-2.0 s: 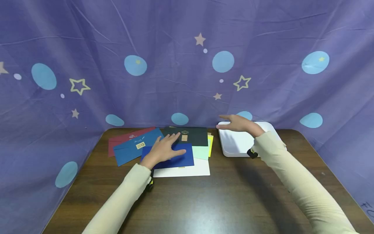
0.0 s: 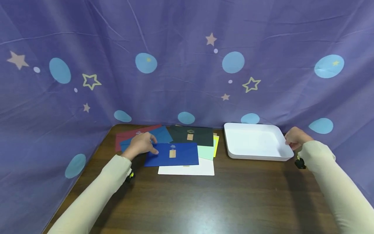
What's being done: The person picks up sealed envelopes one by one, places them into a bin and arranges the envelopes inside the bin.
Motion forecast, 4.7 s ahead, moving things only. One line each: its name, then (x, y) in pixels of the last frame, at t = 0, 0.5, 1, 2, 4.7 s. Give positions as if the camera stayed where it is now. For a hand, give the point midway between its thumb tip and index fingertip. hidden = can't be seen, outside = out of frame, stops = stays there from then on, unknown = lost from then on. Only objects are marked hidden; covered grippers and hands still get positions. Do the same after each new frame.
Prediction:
left hand: (153, 148) (161, 144) (165, 144) (168, 145) (164, 148)

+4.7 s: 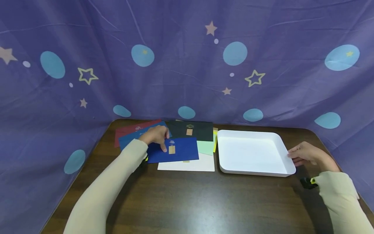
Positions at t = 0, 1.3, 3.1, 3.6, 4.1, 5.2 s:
royal blue envelope with hat logo: (172, 150) (172, 149) (172, 143) (184, 133) (195, 131) (220, 125)
left hand: (163, 145) (162, 144) (158, 132) (167, 124) (177, 122) (196, 121)

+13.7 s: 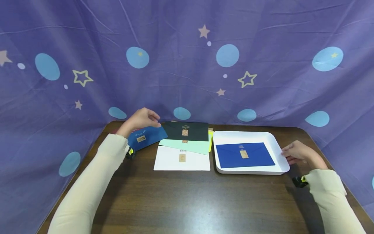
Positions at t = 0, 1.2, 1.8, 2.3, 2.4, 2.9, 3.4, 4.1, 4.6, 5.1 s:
left hand: (156, 122) (147, 131) (136, 130) (133, 134) (133, 135) (132, 136) (132, 136) (131, 137) (131, 132) (126, 134)

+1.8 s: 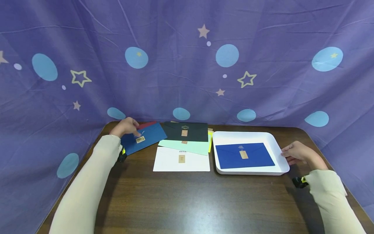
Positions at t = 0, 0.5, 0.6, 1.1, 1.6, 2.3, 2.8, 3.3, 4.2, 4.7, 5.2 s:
left hand: (135, 130) (132, 135) (132, 136) (131, 137) (131, 137) (130, 137) (130, 133) (125, 135) (126, 132) stops

